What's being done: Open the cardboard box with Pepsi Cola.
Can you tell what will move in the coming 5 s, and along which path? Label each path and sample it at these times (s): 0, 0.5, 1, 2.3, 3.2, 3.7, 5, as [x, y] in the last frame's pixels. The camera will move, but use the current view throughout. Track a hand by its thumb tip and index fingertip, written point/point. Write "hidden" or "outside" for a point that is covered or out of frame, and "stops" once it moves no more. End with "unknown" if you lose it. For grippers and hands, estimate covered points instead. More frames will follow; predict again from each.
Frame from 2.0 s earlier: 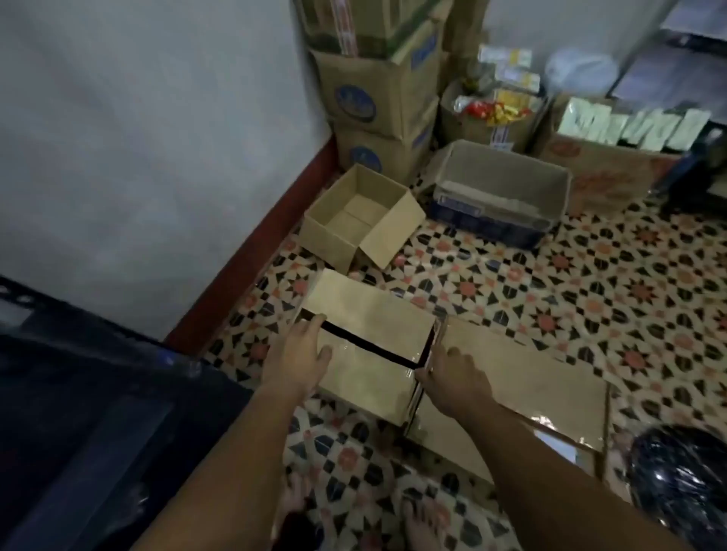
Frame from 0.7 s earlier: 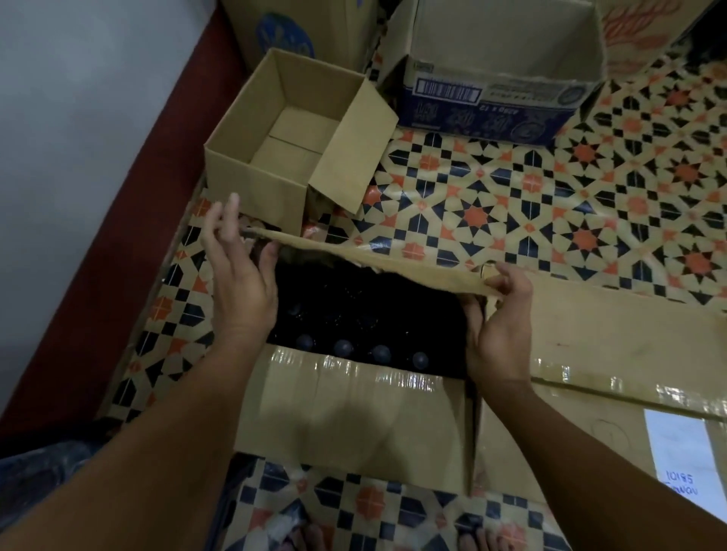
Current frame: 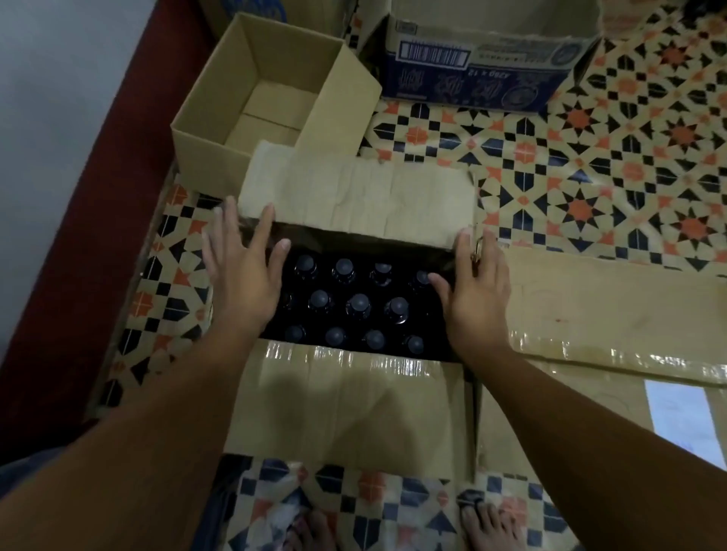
cardboard box of Pepsi bottles: [354, 335] [347, 335] [343, 385] [343, 340] [344, 398] [346, 531] outside
left hand: [282, 239]/[268, 207] [277, 338]/[280, 344] [196, 504]/[208, 526] [227, 344]/[235, 273] [203, 419]/[216, 336] outside/[206, 504] outside
right hand: [435, 272]/[465, 234] [420, 359]/[427, 367] [459, 504]/[458, 516] [455, 380]/[459, 322] [479, 437]/[470, 368] outside/[473, 486] outside

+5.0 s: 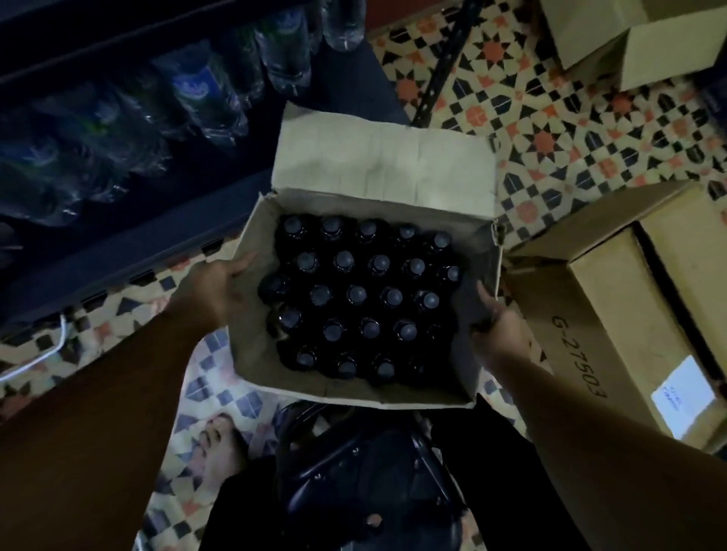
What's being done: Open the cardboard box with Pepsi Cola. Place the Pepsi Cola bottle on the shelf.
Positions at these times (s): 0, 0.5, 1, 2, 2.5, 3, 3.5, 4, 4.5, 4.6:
cardboard box of Pepsi bottles: [363, 295] [266, 301] [240, 297] [240, 305] stops
Pepsi bottle with black cap: [294, 229] [294, 229] [294, 229] [152, 278] [155, 276] [123, 276] outside outside hidden hidden
Pepsi bottle with black cap: [332, 229] [332, 229] [332, 229] [182, 259] [186, 256] [167, 255] [37, 240] outside hidden hidden
left hand: [241, 300]/[253, 251] [150, 332]/[146, 308] [112, 366]/[105, 341] [148, 276]/[121, 268] [147, 278]/[136, 269] [95, 267]/[75, 258] outside unknown
right hand: [484, 331]/[477, 279] [389, 274]/[370, 227] [375, 249]/[351, 207] [164, 272]/[162, 236] [166, 264]/[164, 238] [135, 261]/[132, 229] outside unknown

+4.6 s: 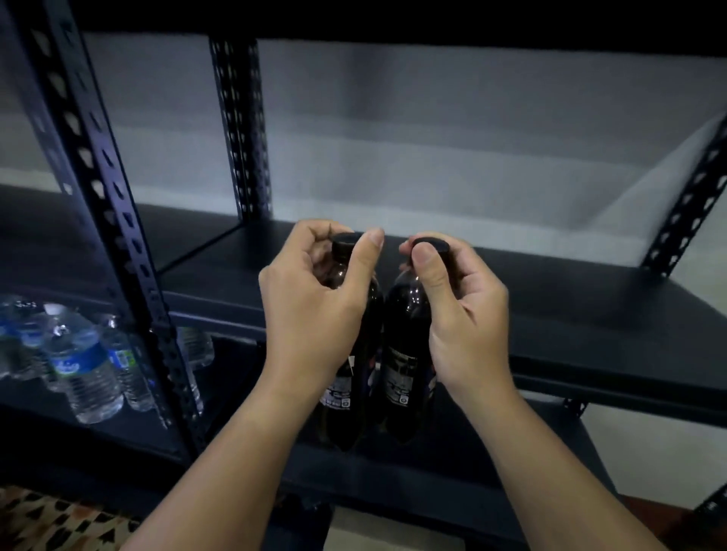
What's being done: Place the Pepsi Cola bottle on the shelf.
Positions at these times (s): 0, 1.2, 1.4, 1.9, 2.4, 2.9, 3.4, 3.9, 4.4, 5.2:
Pepsi bottle with black cap: [348, 344] [361, 203] [360, 201] [358, 214] [359, 215] [359, 217] [358, 218] [355, 215] [345, 209] [288, 173]
Pepsi bottle with black cap: [408, 343] [400, 212] [399, 211] [406, 223] [406, 223] [407, 223] [406, 222] [402, 223] [389, 218] [318, 178]
left hand: [374, 232]/[357, 241] [380, 137]/[362, 139] [377, 138]/[361, 136] [368, 240]/[344, 224] [367, 242]/[343, 232] [367, 248]/[346, 226] [363, 247]/[345, 223] [358, 246]/[339, 222] [353, 243]/[333, 221] [293, 204]/[279, 193]
right hand: [421, 250]/[408, 247] [408, 141]/[401, 158] [406, 142]/[402, 156] [385, 245]/[418, 240] [387, 252]/[424, 238] [390, 250]/[424, 231] [388, 250]/[418, 225] [386, 255]/[418, 226] [368, 262]/[401, 234] [305, 210]/[330, 197]

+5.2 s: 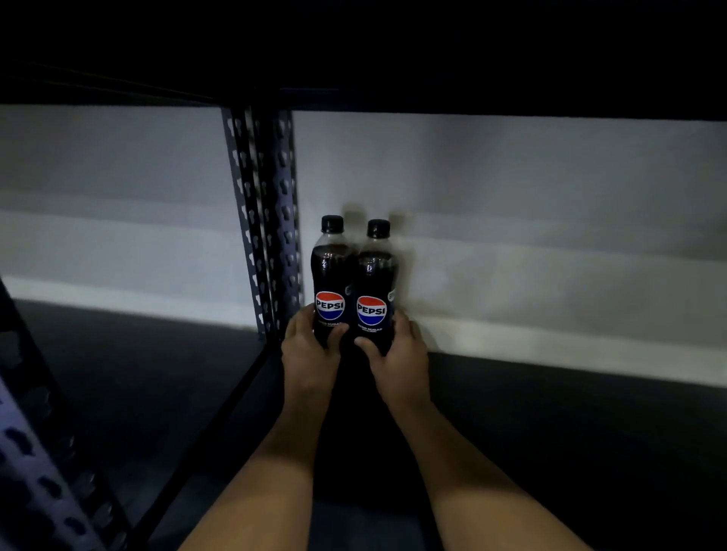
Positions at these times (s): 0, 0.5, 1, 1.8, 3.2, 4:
Pepsi bottle with black cap: [332, 282] [320, 279] [314, 279] [316, 280] hidden hidden
Pepsi bottle with black cap: [375, 286] [362, 283] [355, 283] [357, 284] hidden hidden
left hand: [342, 326]/[319, 308] [331, 321]/[305, 305] [324, 321]/[298, 299] [329, 335]/[291, 305] outside outside
right hand: [359, 336]/[391, 309] [346, 335]/[376, 309] [340, 335]/[372, 307] [342, 344]/[375, 312] outside outside

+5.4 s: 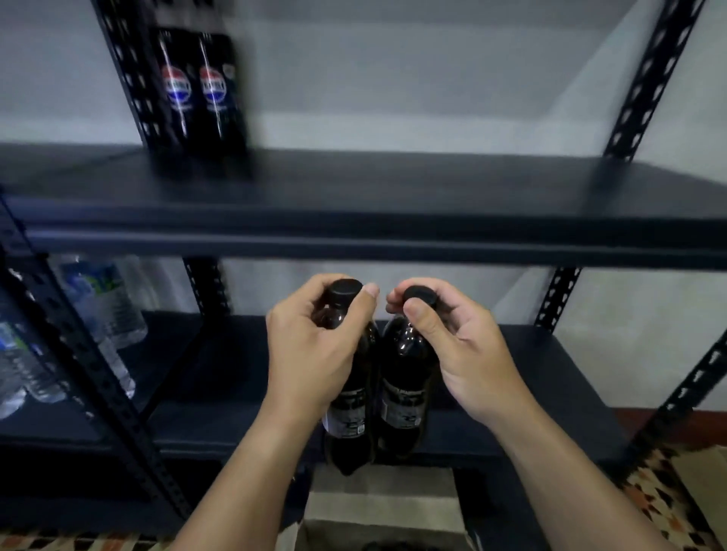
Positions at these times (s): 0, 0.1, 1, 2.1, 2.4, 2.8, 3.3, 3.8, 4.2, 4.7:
Pepsi bottle with black cap: [349, 377] [354, 302] outside [352, 37] [353, 34] [352, 27] [350, 26] [344, 33] [342, 37] [343, 45]
Pepsi bottle with black cap: [406, 375] [426, 292] outside [423, 35] [421, 41] [423, 39] [418, 41] [412, 50] [412, 43] [408, 58]
left hand: [372, 288]/[367, 301] [381, 202]/[380, 222] outside [372, 103]/[339, 83] [358, 109]/[338, 85] [363, 105]/[338, 92] [361, 107]/[333, 85] [368, 114]/[339, 90] [357, 119]/[328, 99] [354, 128]/[327, 97]
right hand: [408, 301]/[396, 294] [426, 219]/[408, 218] outside [390, 136]/[438, 95] [402, 140]/[431, 93] [398, 136]/[436, 105] [397, 134]/[435, 111] [390, 146]/[414, 107] [388, 145]/[426, 104] [391, 146]/[422, 111]

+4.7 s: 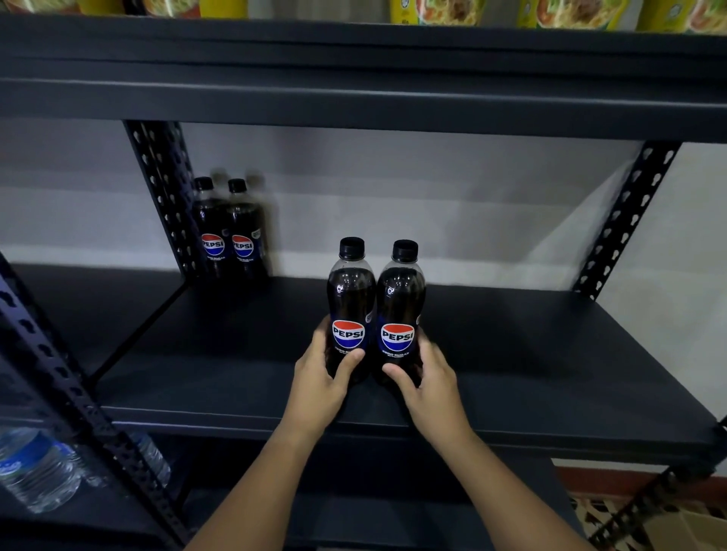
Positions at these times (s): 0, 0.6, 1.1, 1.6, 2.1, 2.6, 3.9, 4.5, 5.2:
Pepsi bottle with black cap: [351, 309] [313, 255] [306, 238] [310, 234] [310, 234] [311, 237] hidden hidden hidden
Pepsi bottle with black cap: [400, 311] [351, 259] [341, 240] [344, 237] [345, 236] [344, 239] hidden hidden hidden
left hand: [358, 351]/[338, 315] [322, 291]/[305, 266] [314, 273]/[298, 250] [320, 271]/[302, 249] [322, 271]/[304, 249] [326, 314]/[305, 289] outside outside outside
right hand: [386, 364]/[412, 322] [342, 303]/[363, 273] [335, 280]/[350, 254] [337, 275]/[354, 255] [338, 275]/[358, 249] [353, 309]/[367, 289] outside outside outside

